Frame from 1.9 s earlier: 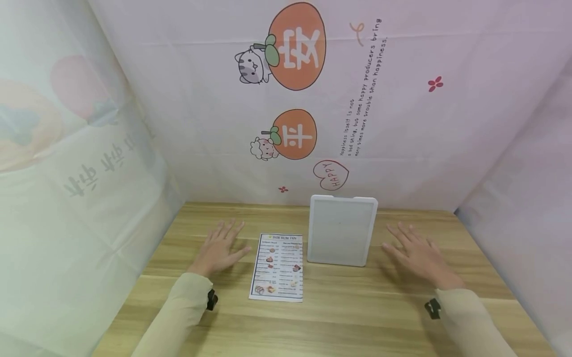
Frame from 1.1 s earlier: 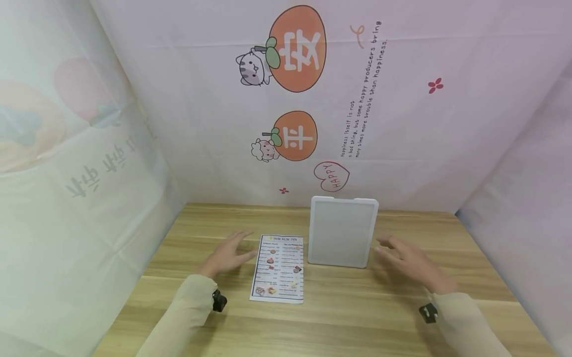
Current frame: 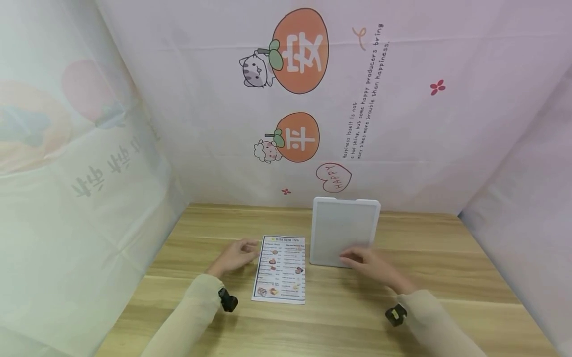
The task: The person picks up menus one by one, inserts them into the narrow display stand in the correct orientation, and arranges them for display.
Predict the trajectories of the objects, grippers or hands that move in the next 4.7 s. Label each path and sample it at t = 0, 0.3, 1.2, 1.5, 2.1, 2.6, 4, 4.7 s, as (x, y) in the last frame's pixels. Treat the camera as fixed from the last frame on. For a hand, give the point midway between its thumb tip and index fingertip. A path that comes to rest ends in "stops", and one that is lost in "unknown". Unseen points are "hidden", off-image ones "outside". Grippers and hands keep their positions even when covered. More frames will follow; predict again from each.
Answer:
printed dim sum menu sheet: (281, 269) (281, 269) (281, 269) (281, 268) (280, 268) (280, 268) (276, 262) (277, 254)
right hand: (347, 259) (336, 259) (316, 263) (315, 263) (311, 264) (311, 264) (309, 266) (306, 254)

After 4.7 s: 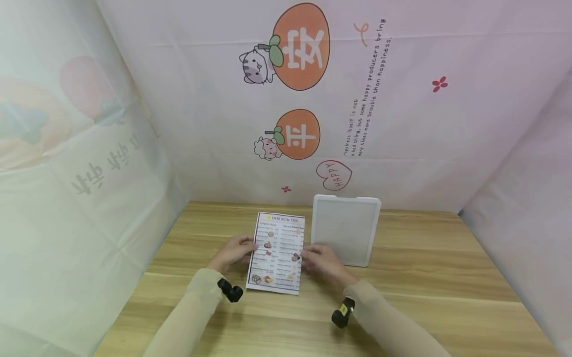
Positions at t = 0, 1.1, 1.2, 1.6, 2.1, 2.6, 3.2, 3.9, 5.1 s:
printed dim sum menu sheet: (277, 252) (283, 231) (284, 227) (292, 218) (304, 205) (321, 187) (340, 172) (356, 156) (362, 155)
left hand: (264, 243) (267, 227) (268, 224) (275, 216) (285, 203) (300, 187) (317, 172) (331, 158) (338, 156)
right hand: (306, 252) (312, 232) (314, 228) (322, 219) (336, 205) (355, 189) (373, 172) (390, 157) (398, 155)

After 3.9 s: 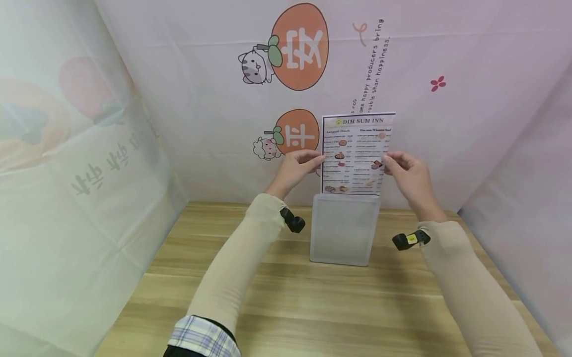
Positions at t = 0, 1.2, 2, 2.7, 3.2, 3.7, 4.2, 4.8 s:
printed dim sum menu sheet: (355, 156) (361, 155) (357, 156) (352, 158) (350, 159) (351, 162) (353, 165) (352, 170)
right hand: (389, 156) (397, 155) (392, 156) (387, 158) (383, 158) (385, 161) (386, 165) (386, 169)

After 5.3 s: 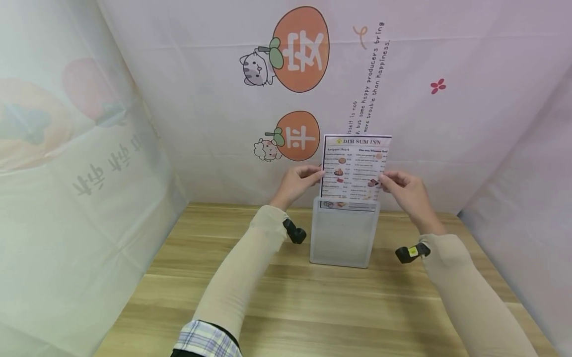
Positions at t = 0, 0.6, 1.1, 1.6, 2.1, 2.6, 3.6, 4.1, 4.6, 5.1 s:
printed dim sum menu sheet: (353, 175) (352, 181) (353, 185) (351, 189) (348, 193) stops
left hand: (330, 173) (330, 178) (331, 182) (329, 186) (327, 190) (327, 193) (328, 186) stops
right hand: (386, 176) (385, 181) (385, 187) (383, 191) (381, 195) (380, 197) (380, 198) (382, 188) stops

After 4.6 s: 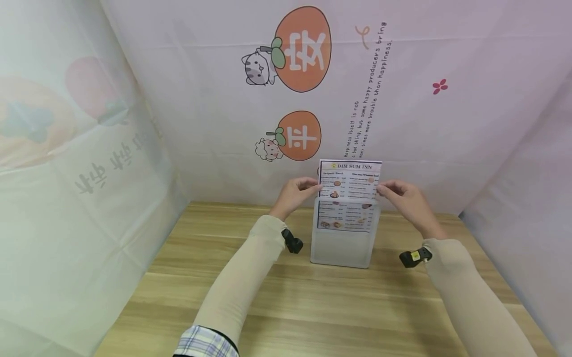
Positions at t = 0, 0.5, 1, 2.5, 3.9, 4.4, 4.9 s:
printed dim sum menu sheet: (348, 196) (348, 197) (348, 202) (347, 207) (346, 212) stops

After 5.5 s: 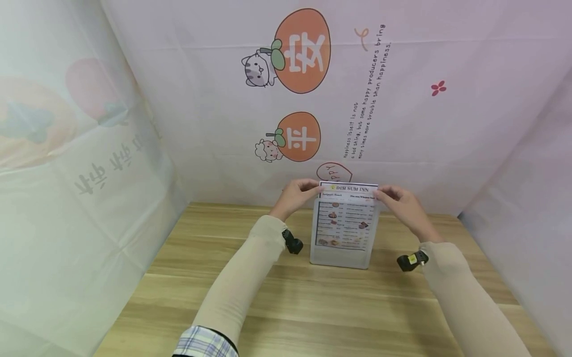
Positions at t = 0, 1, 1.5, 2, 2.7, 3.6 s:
printed dim sum menu sheet: (345, 216) (345, 222) (345, 224) (345, 225) (345, 225) (344, 230)

